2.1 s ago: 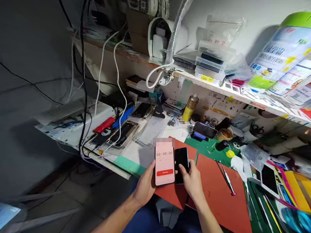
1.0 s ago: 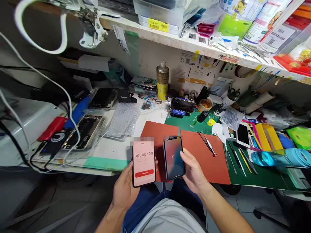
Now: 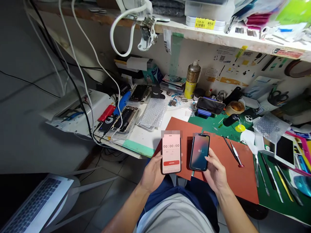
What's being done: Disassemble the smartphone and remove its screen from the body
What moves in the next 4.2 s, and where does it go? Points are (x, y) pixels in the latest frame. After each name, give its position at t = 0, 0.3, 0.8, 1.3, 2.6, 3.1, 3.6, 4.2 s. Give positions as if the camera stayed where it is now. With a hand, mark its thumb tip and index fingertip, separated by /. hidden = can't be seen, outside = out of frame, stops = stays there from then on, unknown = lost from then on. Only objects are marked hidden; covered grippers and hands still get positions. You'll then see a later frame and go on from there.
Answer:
smartphone with pink timer screen: (171, 153) (166, 150) (135, 107) hidden hidden (123, 118) (120, 113) (135, 115)
left hand: (162, 154)/(172, 146) (158, 147)/(165, 145) (129, 103)/(131, 104) unknown
right hand: (205, 156)/(202, 145) (209, 150)/(204, 148) stops

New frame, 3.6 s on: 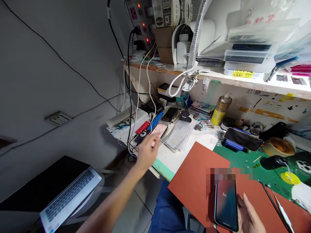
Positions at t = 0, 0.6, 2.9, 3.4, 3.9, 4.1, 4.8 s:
smartphone with pink timer screen: (158, 133) (176, 140) stops
blue iPhone: hidden (226, 187) hidden hidden (233, 199) (227, 194) (232, 199)
left hand: (159, 141)/(163, 136) (220, 189)/(235, 187) unknown

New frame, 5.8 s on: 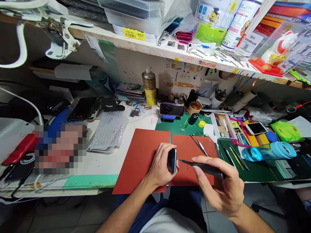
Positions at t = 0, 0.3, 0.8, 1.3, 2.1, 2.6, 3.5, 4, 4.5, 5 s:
blue iPhone: (172, 161) (172, 160) (171, 161) (166, 168) (169, 167) (169, 167) (164, 159) stops
dark gray precision screwdriver: (204, 168) (203, 166) (203, 166) (204, 175) (201, 170) (201, 171) (172, 147) (174, 142) stops
left hand: (175, 160)/(177, 147) (175, 160)/(177, 148) (175, 160)/(176, 148) (173, 168)/(170, 152) (175, 167)/(173, 152) (176, 167)/(173, 153) (168, 160)/(167, 149) stops
right hand: (197, 171)/(206, 160) (199, 171)/(199, 159) (201, 173)/(200, 161) (204, 181)/(206, 168) (199, 176)/(200, 163) (199, 177)/(197, 164) (169, 149)/(169, 150) (169, 143)/(173, 144) stops

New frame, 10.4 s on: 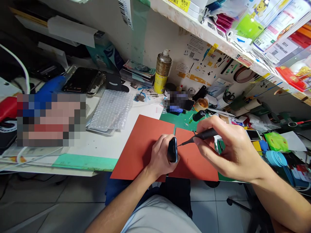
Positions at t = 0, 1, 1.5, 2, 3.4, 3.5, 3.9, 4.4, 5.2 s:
blue iPhone: (173, 150) (174, 150) (177, 154) (174, 152) stops
dark gray precision screwdriver: (200, 137) (205, 132) (190, 153) (194, 130) (208, 148) stops
left hand: (175, 151)/(177, 139) (175, 152)/(178, 138) (178, 152)/(181, 145) (173, 153)/(179, 141) (172, 153)/(175, 139) stops
right hand: (195, 139)/(200, 138) (196, 137)/(199, 139) (186, 152)/(193, 158) (190, 132)/(191, 137) (203, 148)/(210, 141) (204, 147)/(211, 141) (203, 148)/(209, 141) (202, 147)/(208, 141) (199, 148)/(203, 149)

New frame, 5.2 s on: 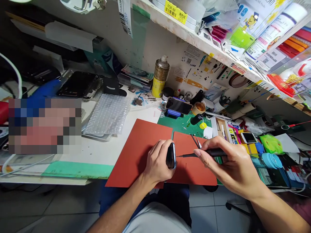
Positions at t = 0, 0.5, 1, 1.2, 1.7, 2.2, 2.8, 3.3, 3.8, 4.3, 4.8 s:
dark gray precision screwdriver: (205, 153) (204, 153) (204, 153) (204, 153) (203, 151) (203, 150) (203, 149) (204, 149) (205, 149) (205, 149) (210, 149)
right hand: (198, 153)/(202, 154) (198, 149)/(201, 152) (198, 151)/(200, 149) (198, 153)/(200, 148) (198, 153)/(201, 150) (198, 152)/(202, 148) (198, 152)/(203, 148) (199, 151)/(202, 148) (199, 150)/(203, 147) (200, 148)/(203, 147) (203, 147)/(210, 149)

